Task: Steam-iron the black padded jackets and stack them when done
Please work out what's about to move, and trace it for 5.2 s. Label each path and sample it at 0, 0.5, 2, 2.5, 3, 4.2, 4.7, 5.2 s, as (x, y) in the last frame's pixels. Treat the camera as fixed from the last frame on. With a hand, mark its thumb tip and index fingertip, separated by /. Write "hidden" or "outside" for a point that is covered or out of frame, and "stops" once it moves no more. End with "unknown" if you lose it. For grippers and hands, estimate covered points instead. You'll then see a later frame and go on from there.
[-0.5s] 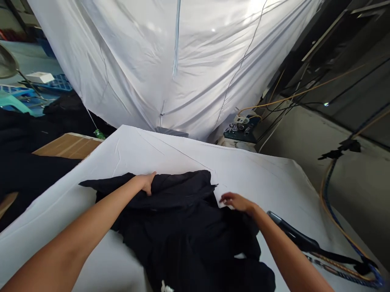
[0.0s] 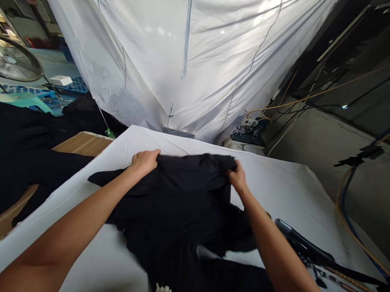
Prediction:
black padded jacket: (180, 207) (188, 189) (200, 198) (197, 196) (187, 189) (192, 196) (193, 193) (195, 192)
left hand: (154, 162)/(157, 156) (181, 198)/(185, 177) (187, 177)/(184, 166) (171, 165)/(174, 154) (153, 150)/(152, 146) (168, 176)/(163, 175) (158, 162)/(158, 159) (153, 145)/(144, 138)
right hand: (226, 171)/(227, 164) (242, 190)/(250, 187) (246, 166)/(262, 164) (234, 190)/(248, 185) (231, 186)/(236, 186) (234, 189)/(241, 183) (238, 170)/(244, 163) (245, 163)/(249, 164)

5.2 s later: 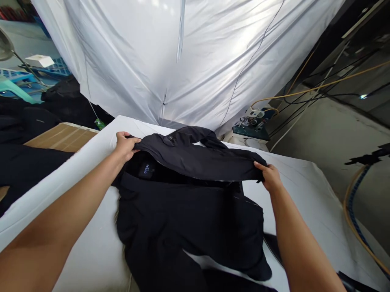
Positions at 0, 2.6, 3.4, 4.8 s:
black padded jacket: (192, 199) (185, 200) (170, 203) (190, 237)
right hand: (252, 163)/(256, 164) (182, 252)/(178, 220) (214, 238)/(213, 227) (240, 242)/(242, 242)

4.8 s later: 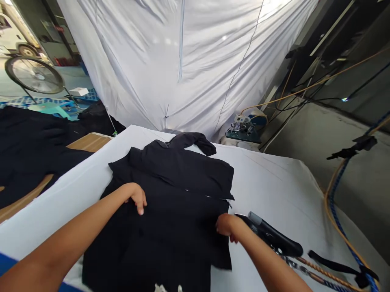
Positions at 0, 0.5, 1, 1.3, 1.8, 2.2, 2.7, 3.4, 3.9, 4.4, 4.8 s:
black padded jacket: (174, 207) (171, 189) (165, 187) (164, 189) (163, 191) (162, 193) (162, 187) (162, 187) (161, 186) (160, 188) (162, 192)
left hand: (145, 205)/(146, 200) (169, 159)/(168, 151) (179, 167)/(178, 157) (181, 172)/(182, 161) (186, 181)/(190, 171) (191, 187)/(194, 177) (139, 147)/(138, 142) (153, 156)/(153, 149) (179, 188)/(186, 180) (195, 206)/(201, 202) (194, 196)/(204, 191)
right hand: (216, 216)/(218, 217) (220, 170)/(224, 163) (225, 162)/(230, 161) (225, 167)/(234, 167) (223, 187)/(233, 182) (215, 194)/(219, 184) (197, 171)/(202, 166) (196, 170)/(205, 165) (228, 201)/(231, 198) (226, 208)/(224, 201) (227, 194)/(223, 189)

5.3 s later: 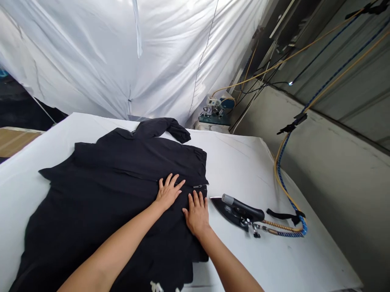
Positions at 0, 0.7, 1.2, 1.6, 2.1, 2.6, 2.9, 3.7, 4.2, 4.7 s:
black padded jacket: (128, 191) (128, 190) (124, 194) (124, 193) (126, 193) (128, 193) (129, 192) (129, 188) (131, 198) (134, 191)
black steam iron with hose: (238, 213) (238, 213) (238, 213) (238, 213) (238, 213) (238, 213) (238, 213) (236, 213) (239, 203) (168, 178)
left hand: (179, 190)/(185, 182) (186, 182)/(192, 179) (185, 197)/(191, 187) (186, 197)/(192, 186) (182, 195)/(188, 186) (150, 180)/(146, 175) (151, 174)/(148, 166) (184, 195)/(187, 181) (162, 181)/(164, 174) (132, 167)/(131, 157)
right hand: (185, 206)/(189, 193) (183, 210)/(190, 194) (195, 194)/(200, 187) (198, 190)/(200, 187) (191, 190)/(193, 179) (186, 181)/(192, 173) (186, 169)/(190, 161) (226, 199)/(230, 193) (231, 192)/(234, 195) (160, 173)/(169, 172)

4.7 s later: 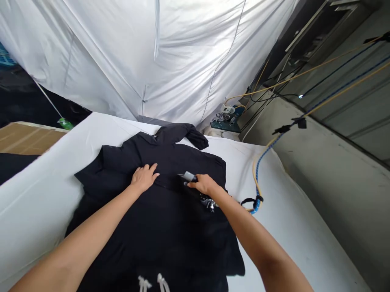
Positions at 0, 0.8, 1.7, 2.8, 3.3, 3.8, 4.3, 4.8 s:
black padded jacket: (161, 199) (160, 189) hidden (147, 190) (143, 193) (145, 193) (145, 194) (143, 188)
black steam iron with hose: (196, 188) (192, 160) (163, 167) (170, 178) (160, 179) (156, 184) (139, 176) (131, 165)
left hand: (159, 175)/(156, 164) (149, 163)/(144, 147) unknown
right hand: (190, 183)/(195, 181) (186, 154)/(193, 156) (158, 163)/(166, 162) (164, 178)/(174, 175) (152, 176)/(164, 175) (147, 180)/(159, 179) (130, 174)/(145, 171) (124, 165)/(139, 163)

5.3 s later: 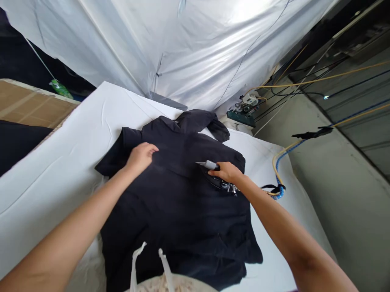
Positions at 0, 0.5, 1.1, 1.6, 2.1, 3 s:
black padded jacket: (174, 187) (173, 184) (171, 182) (179, 190) (178, 196) (182, 198)
black steam iron with hose: (216, 176) (202, 183) (203, 173) (248, 195) (237, 193) (241, 210)
left hand: (148, 152)/(155, 150) (143, 159)/(148, 156) (154, 160)/(160, 157) (206, 211)/(211, 196) (210, 245)/(222, 218) (204, 231)/(191, 198)
right hand: (207, 173)/(214, 171) (193, 181)/(200, 177) (193, 172)/(200, 169) (243, 189)/(246, 188) (233, 194)/(234, 187) (237, 211)/(237, 205)

